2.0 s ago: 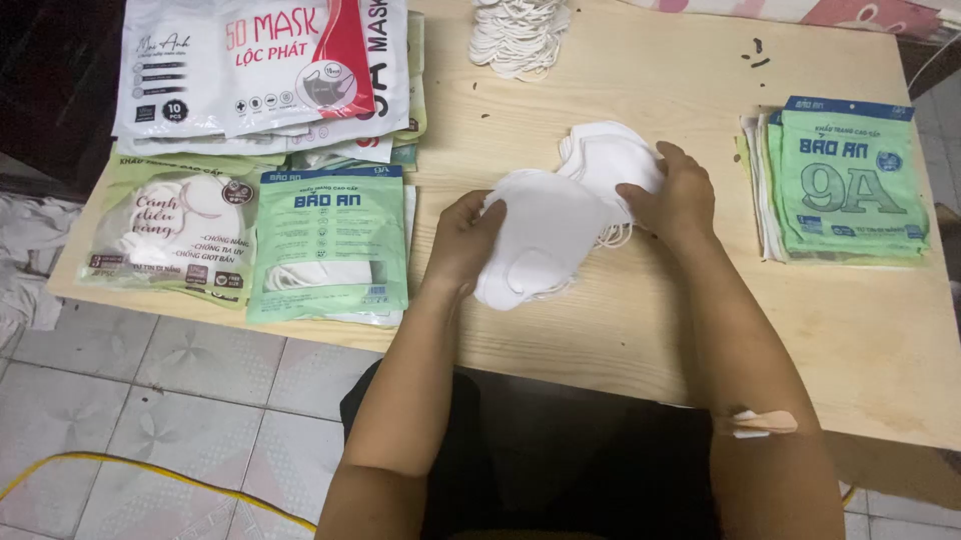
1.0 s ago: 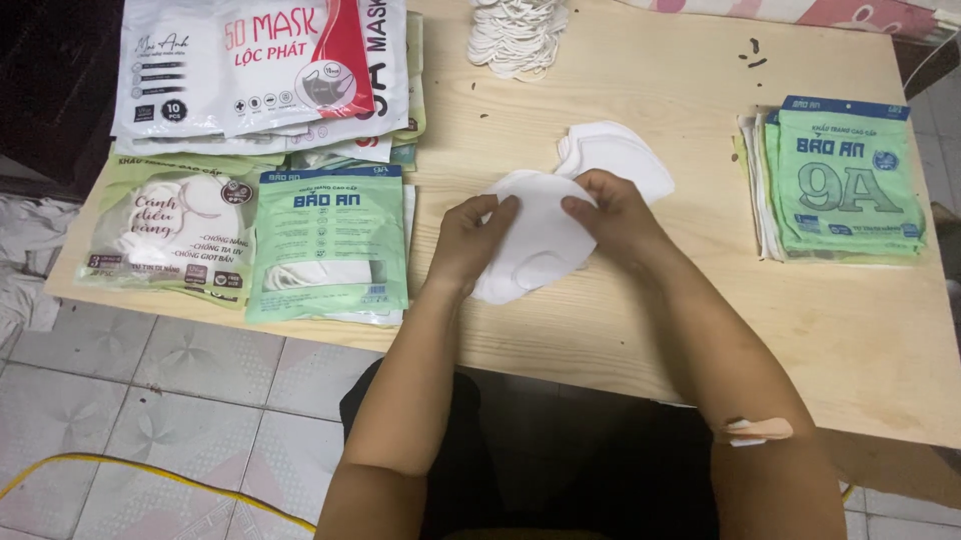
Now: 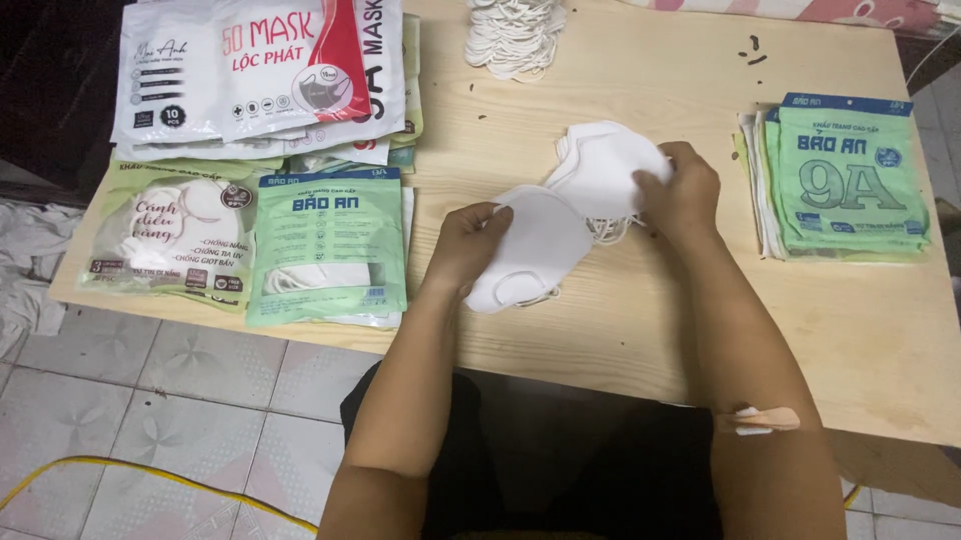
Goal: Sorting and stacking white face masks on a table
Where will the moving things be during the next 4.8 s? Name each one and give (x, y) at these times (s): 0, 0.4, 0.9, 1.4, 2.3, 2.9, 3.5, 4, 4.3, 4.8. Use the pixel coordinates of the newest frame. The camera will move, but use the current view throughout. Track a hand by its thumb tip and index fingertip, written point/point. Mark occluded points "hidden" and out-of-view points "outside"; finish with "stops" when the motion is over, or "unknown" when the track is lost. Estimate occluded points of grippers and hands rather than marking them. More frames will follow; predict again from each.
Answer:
white face mask: (614, 171) (603, 170) (541, 234) (541, 252) (525, 252) hidden hidden hidden hidden hidden
white face mask: hidden hidden (616, 166) (616, 166) (602, 180) (531, 232) (526, 240) (522, 240) hidden hidden
white face mask: hidden hidden hidden hidden hidden (618, 161) (618, 161) (617, 150) (543, 216) (530, 233)
left hand: (508, 212)/(516, 214) (493, 210)/(503, 215) (492, 199)/(504, 206) (503, 216)/(511, 219) (498, 206)/(509, 206) (497, 196)/(512, 193) (497, 201)/(510, 196) (493, 200)/(505, 190) (489, 193)/(500, 185) (492, 194)/(501, 184)
right hand: (640, 175)/(660, 153) (631, 147)/(639, 148) (565, 199)/(569, 200) (622, 181)/(659, 154) (632, 144)/(641, 141) (568, 190)/(569, 188) (622, 183)/(676, 132) (653, 131)/(661, 131) (583, 184)/(588, 184) (578, 186)/(577, 183)

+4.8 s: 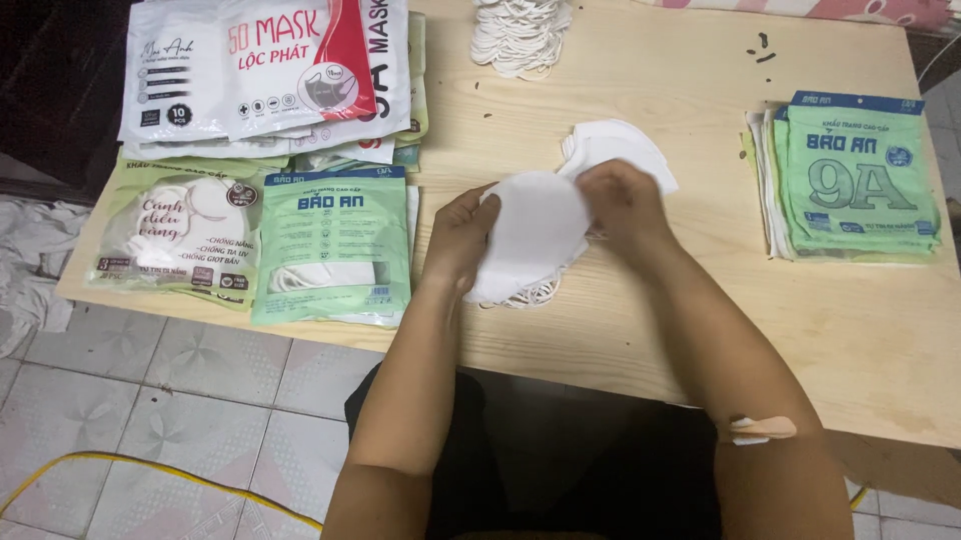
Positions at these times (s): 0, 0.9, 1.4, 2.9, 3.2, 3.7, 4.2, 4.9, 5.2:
white face mask: (622, 150) (616, 169) (613, 170) (527, 245) (528, 245) hidden hidden hidden hidden
white face mask: hidden hidden hidden (615, 169) (621, 162) (537, 234) (531, 247) (526, 250) (527, 240)
left hand: (494, 194)/(504, 183) (498, 201)/(507, 191) (495, 201)/(505, 191) (498, 213)/(500, 195) (500, 227)/(520, 208) (512, 196)/(515, 207) (499, 212)/(505, 219) (495, 213)/(497, 219) (497, 202)/(500, 207)
right hand: (582, 185)/(580, 182) (639, 182)/(669, 154) (658, 157)/(671, 157) (628, 184)/(669, 144) (660, 145)/(668, 141) (563, 199)/(568, 194) (636, 171)/(673, 145) (658, 157)/(668, 151) (667, 124)/(672, 127)

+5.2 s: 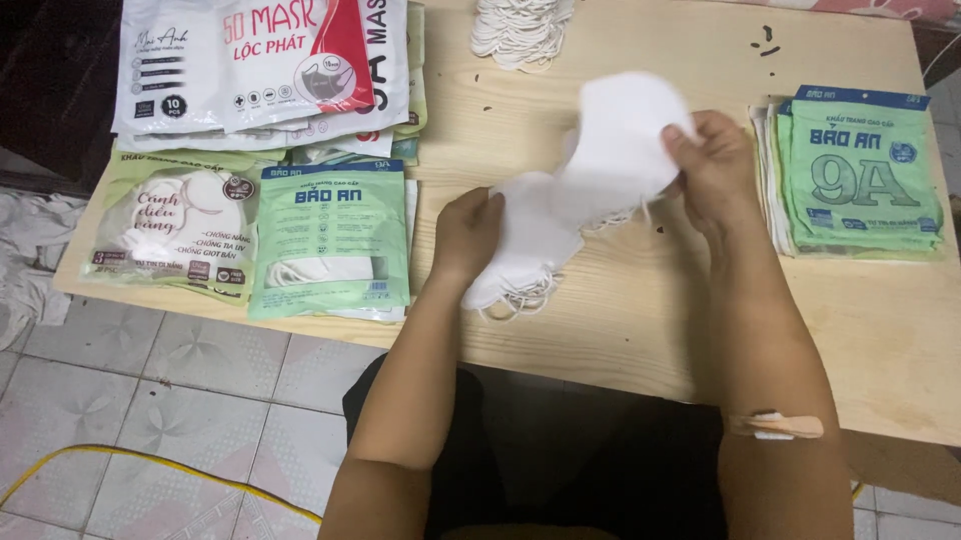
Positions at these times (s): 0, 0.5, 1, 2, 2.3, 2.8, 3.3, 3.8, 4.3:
white face mask: (623, 144) (537, 222) (533, 226) (523, 233) (511, 243) (504, 229) hidden hidden hidden
white face mask: hidden (617, 147) (617, 147) (634, 114) (569, 171) (575, 175) (527, 222) (531, 239) (523, 242)
left hand: (496, 198)/(499, 203) (498, 188)/(514, 195) (483, 195)/(494, 201) (489, 194)/(479, 219) (484, 195)/(497, 197) (475, 191)/(490, 193) (479, 179)/(499, 182) (504, 203)/(514, 199) (488, 205)/(499, 203)
right hand: (669, 119)/(674, 123) (575, 190)/(577, 190) (632, 168)/(667, 143) (699, 110)/(705, 114) (618, 157)/(621, 155) (624, 154)/(623, 151) (580, 187)/(577, 190) (627, 173)/(671, 141) (625, 182)/(666, 139)

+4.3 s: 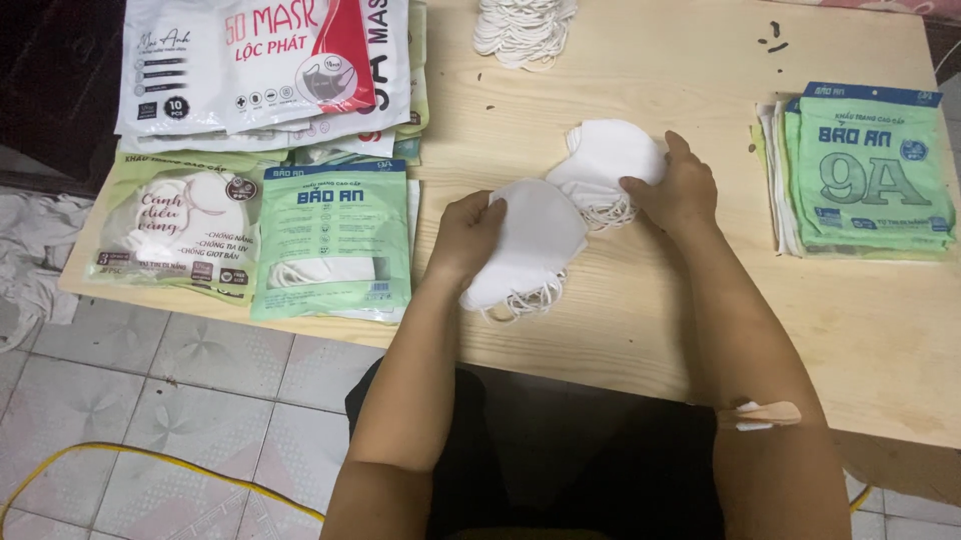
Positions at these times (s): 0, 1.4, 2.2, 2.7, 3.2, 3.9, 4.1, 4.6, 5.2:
white face mask: (613, 160) (534, 229) (531, 244) (530, 247) hidden hidden hidden hidden hidden
white face mask: hidden (616, 154) (616, 154) (618, 130) (539, 227) (532, 253) (536, 251) (540, 266) hidden
white face mask: hidden hidden hidden hidden (615, 158) (615, 158) (613, 156) (567, 179) (522, 208)
left hand: (492, 204)/(503, 202) (502, 194)/(516, 197) (503, 215)/(503, 192) (508, 210)/(521, 198) (495, 198)/(502, 211) (509, 210)/(505, 208) (508, 203)/(504, 199) (484, 186)/(500, 184) (485, 176)/(500, 173)
right hand: (631, 181)/(672, 137) (579, 195)/(582, 194) (635, 180)/(672, 138) (665, 133)/(673, 131) (579, 213)/(580, 211) (631, 181)/(675, 141) (655, 152)/(663, 143) (620, 161)/(625, 160) (595, 169)/(591, 173)

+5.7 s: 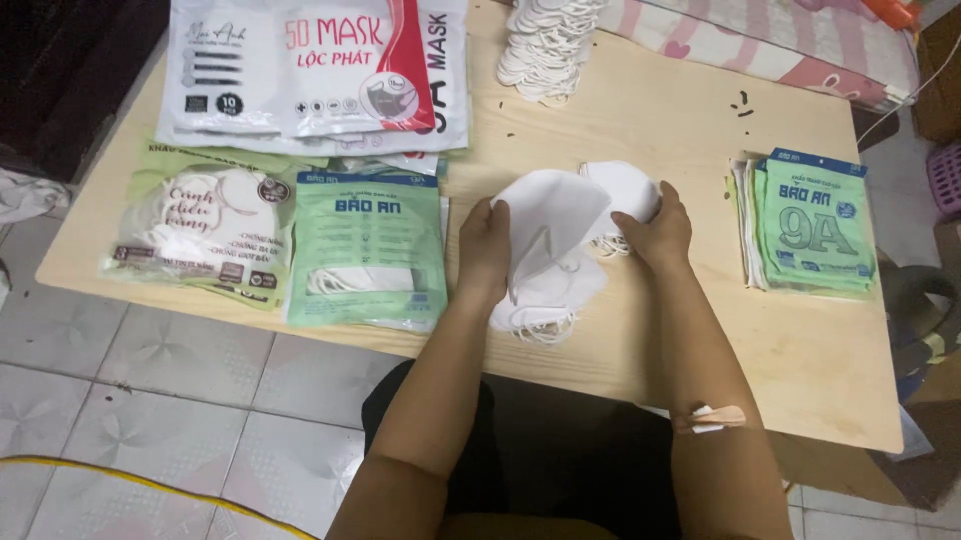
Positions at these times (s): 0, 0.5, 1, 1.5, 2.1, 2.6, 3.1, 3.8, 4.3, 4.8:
stack of white face masks: (545, 300) (542, 305) (541, 321) (549, 322) (558, 318) (553, 315) (555, 311) (566, 314) (562, 311) (559, 309)
white face mask: (547, 222) (542, 233) (559, 279) (565, 287) hidden hidden hidden hidden hidden hidden
white face mask: (622, 192) (630, 199) (667, 203) (625, 268) (569, 276) (565, 277) (561, 276) hidden hidden hidden
white face mask: hidden hidden (679, 201) (679, 201) (679, 201) (679, 201) (731, 187) (602, 273) (589, 286) (584, 288)
white face mask: hidden hidden hidden hidden hidden hidden (678, 192) (678, 192) (678, 192) (702, 189)
left hand: (498, 204)/(502, 199) (497, 209)/(506, 210) (504, 234)/(516, 230) (535, 250)/(545, 242) (542, 243)/(548, 236) (536, 240)/(543, 234) (535, 237)/(544, 232) (562, 242)/(564, 238) (546, 265)/(545, 226) (539, 268)/(557, 253)
right hand: (617, 216)/(666, 186) (654, 214)/(672, 199) (730, 217)/(729, 220) (683, 250)/(679, 249) (641, 246)/(634, 252) (634, 222)/(678, 185) (734, 196)/(738, 197) (633, 243)/(632, 244) (634, 220)/(673, 184) (705, 196)/(706, 196)

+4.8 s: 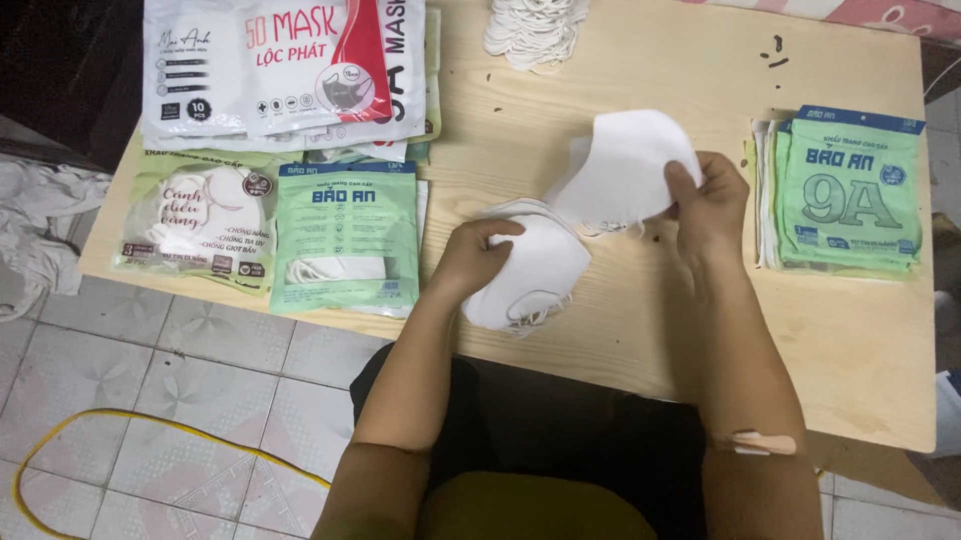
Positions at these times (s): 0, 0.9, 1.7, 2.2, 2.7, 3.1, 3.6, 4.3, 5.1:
white face mask: (626, 168) (527, 272) (533, 268) (532, 268) (534, 266) (503, 282) hidden hidden hidden
white face mask: hidden (601, 177) (601, 177) (629, 185) (653, 177) (573, 241) (536, 255) (536, 264) hidden
white face mask: hidden hidden hidden hidden hidden (636, 177) (636, 177) (625, 190) (540, 257)
left hand: (504, 246)/(522, 231) (508, 228)/(515, 228) (512, 221)/(526, 220) (511, 221)/(524, 222) (508, 223)/(521, 224) (505, 216)/(522, 221) stops
right hand: (673, 166)/(676, 166) (612, 181)/(651, 148) (618, 178)/(653, 154) (666, 184)/(677, 173) (719, 164)/(714, 158) (623, 208)/(618, 206) (591, 217)/(588, 219) (662, 190)/(672, 179) (571, 231)/(576, 226)

